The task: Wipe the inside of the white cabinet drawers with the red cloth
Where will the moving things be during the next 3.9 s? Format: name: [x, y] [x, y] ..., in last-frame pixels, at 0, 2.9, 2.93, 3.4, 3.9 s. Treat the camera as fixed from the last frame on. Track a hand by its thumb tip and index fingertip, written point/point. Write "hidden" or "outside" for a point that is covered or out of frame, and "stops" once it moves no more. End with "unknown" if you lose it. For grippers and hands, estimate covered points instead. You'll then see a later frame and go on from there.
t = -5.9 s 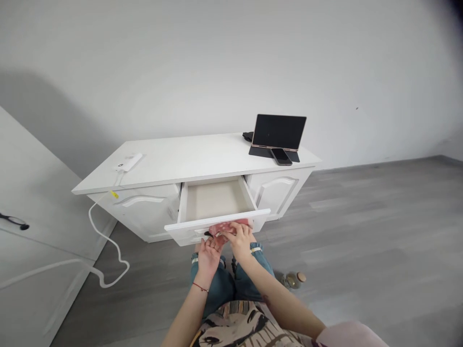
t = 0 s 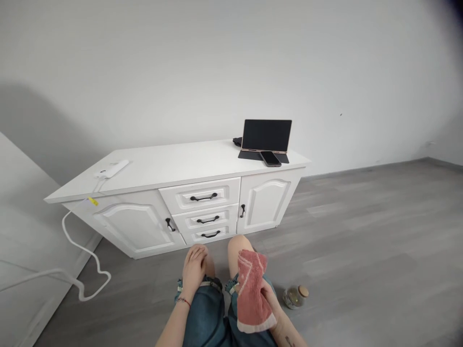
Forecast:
red patterned cloth: [252, 291] hidden hidden [219, 226] [190, 248]
white drawer with black handle: [207, 219] [207, 243] [207, 243] [206, 250] [205, 251]
left hand: [204, 259]/[209, 252] [208, 253]/[213, 258] [208, 254]/[214, 260] [209, 262]/[211, 264] [211, 264]/[209, 264]

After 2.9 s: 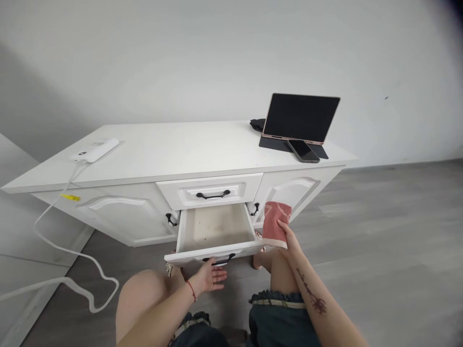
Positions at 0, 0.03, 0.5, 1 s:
red patterned cloth: hidden hidden [230, 232] [193, 249]
white drawer with black handle: [216, 251] [215, 251] [214, 259] [212, 260]
left hand: [215, 259]/[220, 264] [215, 260]/[221, 267] [215, 269]/[218, 271] [218, 271]/[216, 271]

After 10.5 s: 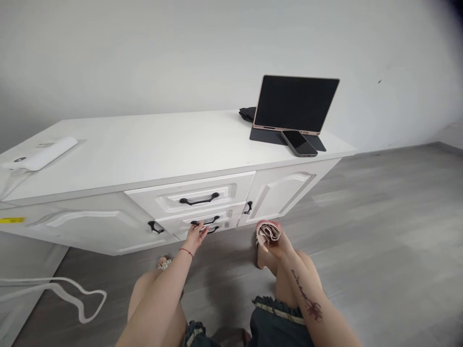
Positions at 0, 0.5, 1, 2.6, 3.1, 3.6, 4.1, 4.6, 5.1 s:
red patterned cloth: [268, 233] [257, 250] [239, 280] [229, 309] [235, 320] [235, 299] [252, 296] [253, 300] [254, 305]
left hand: [203, 223]/[198, 225] [203, 223]/[201, 225] [236, 296]/[230, 267] [230, 306]/[224, 281] [238, 340]/[223, 279] [239, 340]/[225, 276] [229, 322]/[212, 267] unknown

